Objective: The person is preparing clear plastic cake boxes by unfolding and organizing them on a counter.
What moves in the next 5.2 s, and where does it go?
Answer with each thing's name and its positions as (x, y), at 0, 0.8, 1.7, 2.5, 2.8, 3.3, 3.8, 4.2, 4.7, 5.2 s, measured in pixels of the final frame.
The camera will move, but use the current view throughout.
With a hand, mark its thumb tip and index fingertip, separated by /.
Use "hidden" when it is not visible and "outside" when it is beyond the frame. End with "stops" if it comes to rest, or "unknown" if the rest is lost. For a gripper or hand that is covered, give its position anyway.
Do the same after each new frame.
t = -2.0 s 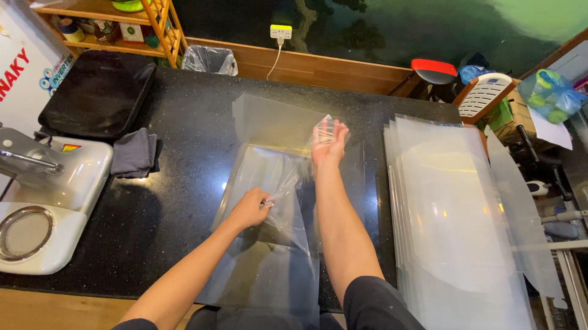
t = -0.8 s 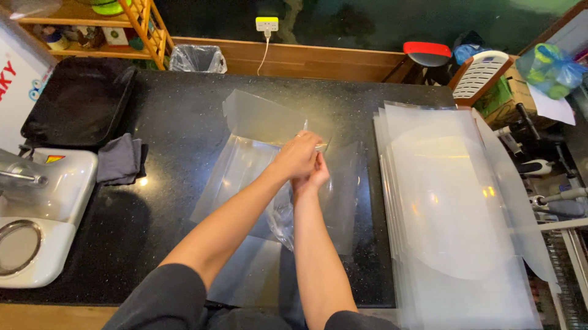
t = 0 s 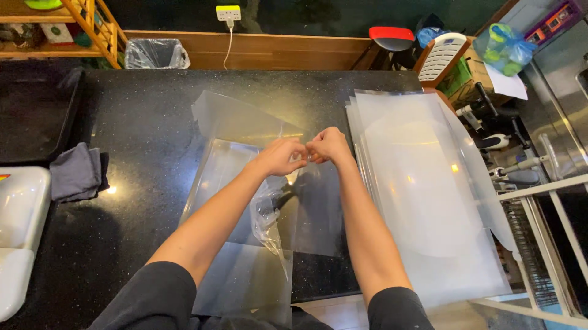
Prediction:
clear plastic cake box sheet: (262, 202) (271, 191) (214, 175) (210, 185) (209, 197) (214, 195) (211, 202) (206, 205) (203, 194) (204, 189)
thin crumpled protective film: (269, 209) (280, 200) (208, 196) (206, 206) (196, 219) (196, 219) (195, 225) (178, 227) (173, 219) (191, 215)
left hand: (304, 165)/(303, 160) (272, 120)/(261, 100) (287, 187)/(286, 177) (281, 173)/(279, 173) (291, 194)/(292, 175) (281, 180)/(284, 176) (284, 187)/(292, 177) (263, 186)/(270, 157) (270, 166)/(265, 139) (251, 173)/(250, 145)
right hand: (309, 146)/(315, 147) (334, 104)/(334, 108) (305, 206)/(324, 200) (296, 196)/(299, 193) (302, 201)/(313, 176) (313, 190)/(335, 178) (316, 167)/(318, 171) (318, 183)/(338, 173) (265, 163)/(257, 162) (274, 148)/(270, 144)

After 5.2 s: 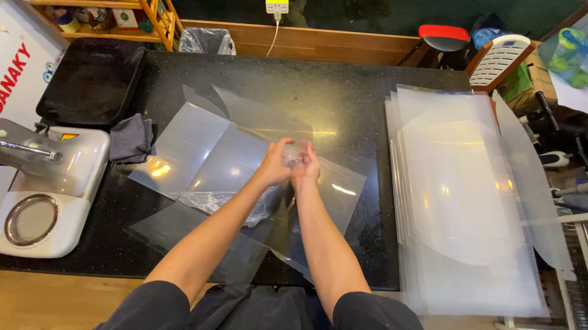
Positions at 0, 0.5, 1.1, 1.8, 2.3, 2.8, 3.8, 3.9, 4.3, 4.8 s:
clear plastic cake box sheet: (243, 179) (245, 182) (249, 186) (257, 186) (265, 186) (273, 192) (269, 195) (271, 193) stops
thin crumpled protective film: (230, 202) (233, 204) (238, 206) (246, 205) (264, 172) (261, 188) (267, 191) (268, 188) stops
left hand: (289, 168)/(291, 141) (280, 168)/(284, 159) (282, 176)/(287, 170) (281, 149)/(282, 138) (260, 138)/(265, 137) (265, 155)/(266, 157) (250, 176)/(252, 171) (252, 175)/(253, 170) (257, 172)/(260, 163) (255, 179)/(258, 171)
right hand: (312, 146)/(308, 142) (310, 132)/(316, 131) (330, 125)/(332, 124) (303, 144)/(306, 134) (313, 117)/(304, 115) (315, 120)/(291, 124) (255, 113)/(260, 106) (253, 116)/(258, 108) (267, 92)/(275, 91) (280, 87)/(281, 86)

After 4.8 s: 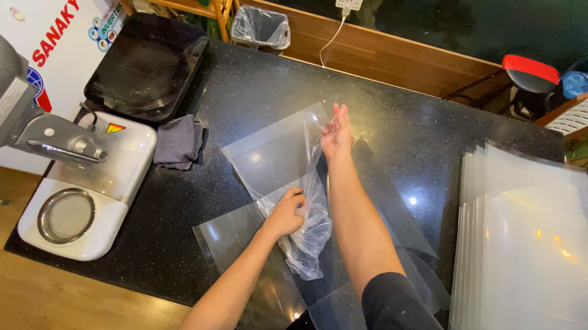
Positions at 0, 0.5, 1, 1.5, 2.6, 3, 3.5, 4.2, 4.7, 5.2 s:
clear plastic cake box sheet: (312, 229) (310, 236) (314, 235) (319, 243) (324, 243) (334, 233) (327, 223) (321, 225) stops
thin crumpled protective film: (310, 225) (295, 212) (296, 212) (286, 214) (276, 226) (271, 210) (202, 200) (224, 253) (230, 242) (220, 229)
left hand: (297, 215)/(301, 206) (291, 151)/(280, 158) (293, 146)/(291, 151) (287, 156)/(280, 155) (255, 184)/(253, 177) (246, 175)/(250, 171) (197, 150)/(196, 147) (220, 214)/(217, 194) (215, 201)/(216, 199) (174, 195)/(178, 184)
right hand: (344, 109)/(343, 105) (292, 161)/(292, 149) (303, 163)/(300, 161) (302, 144)/(296, 137) (265, 151)/(260, 155) (261, 144)/(256, 149) (251, 176)/(249, 175) (206, 185)/(207, 176) (217, 174)/(216, 177) (214, 183)/(211, 182)

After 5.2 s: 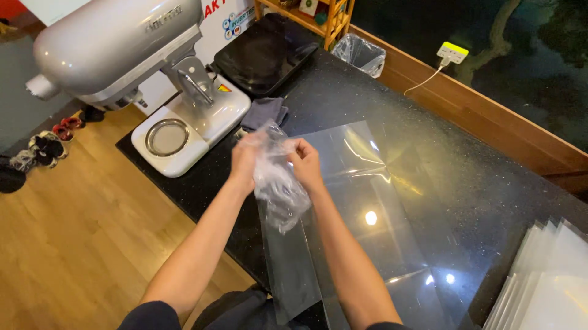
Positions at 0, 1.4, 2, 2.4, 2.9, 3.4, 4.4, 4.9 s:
clear plastic cake box sheet: (354, 225) (354, 226) (383, 209) (368, 210) (360, 219) (361, 216) (357, 210) (353, 209)
thin crumpled protective film: (277, 183) hidden hidden hidden (293, 172) (282, 173) (293, 189) (296, 190)
left hand: (259, 141)/(264, 136) (322, 167)/(319, 175) (264, 174)/(265, 190) (298, 169)/(300, 157) (310, 168)/(308, 175) (298, 167)/(300, 173) (303, 168)/(306, 174) (312, 166)/(312, 171)
right hand: (289, 146)/(286, 146) (342, 209)/(322, 194) (312, 177)/(306, 165) (319, 179)/(315, 169) (320, 188)/(308, 179) (312, 181)/(301, 178) (308, 184)/(302, 174) (316, 188)/(312, 174)

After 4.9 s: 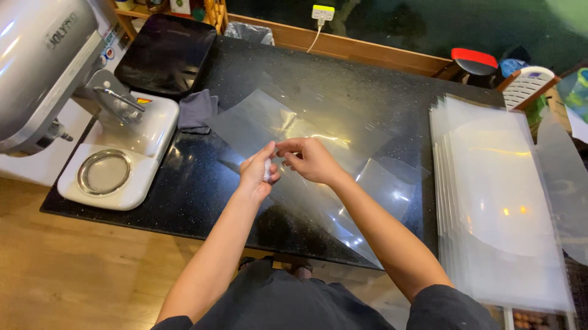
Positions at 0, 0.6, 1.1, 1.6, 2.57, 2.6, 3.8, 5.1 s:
clear plastic cake box sheet: (317, 170) (319, 168) (316, 162) (315, 163) (343, 162) (344, 157) (364, 126) (353, 143)
thin crumpled protective film: (267, 171) (279, 170) (269, 172) (277, 177) (308, 168) (310, 165) (342, 115) (333, 125)
left hand: (271, 142)/(272, 149) (280, 143)/(284, 145) (269, 148)/(274, 152) (272, 160)/(275, 162) (305, 146)/(310, 150) (307, 144)/(310, 148) (332, 82)/(334, 82) (356, 50)/(343, 25)
right hand: (286, 156)/(276, 148) (299, 150)/(289, 142) (288, 162)/(274, 150) (304, 140)/(297, 129) (375, 102)/(385, 77) (376, 102)/(388, 75) (417, 83)/(425, 66) (394, 70)/(406, 77)

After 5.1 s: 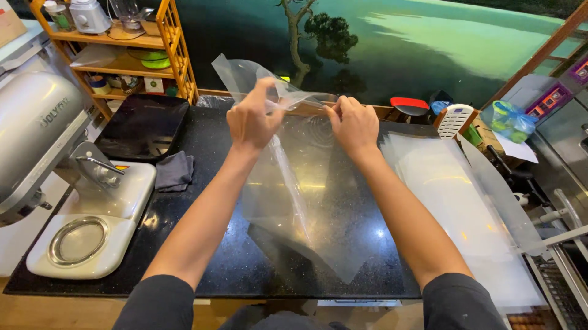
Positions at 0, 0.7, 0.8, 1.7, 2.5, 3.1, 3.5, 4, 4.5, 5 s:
clear plastic cake box sheet: (303, 170) (303, 161) (309, 150) (341, 125) (329, 129) (276, 143) (272, 130) (297, 117) (302, 118) (296, 127)
thin crumpled protective film: (280, 156) (270, 123) (268, 121) (254, 123) (253, 119) (274, 108) (270, 98) (240, 78) (201, 111) (199, 144)
left hand: (287, 97)/(274, 81) (263, 86)/(265, 83) (267, 96)/(247, 103) (215, 108)/(223, 108) (235, 101)/(251, 100) (274, 96)/(275, 94) (277, 96)/(270, 79) (209, 98)/(217, 76) (178, 105)/(191, 97) (189, 127)/(191, 113)
right hand: (326, 109)/(337, 114) (323, 98)/(336, 111) (337, 89)/(347, 104) (414, 103)/(403, 121) (434, 138)/(414, 146) (358, 132)/(389, 124) (348, 117)/(357, 131) (377, 89)/(387, 110) (376, 94)/(386, 115) (382, 96)/(391, 116)

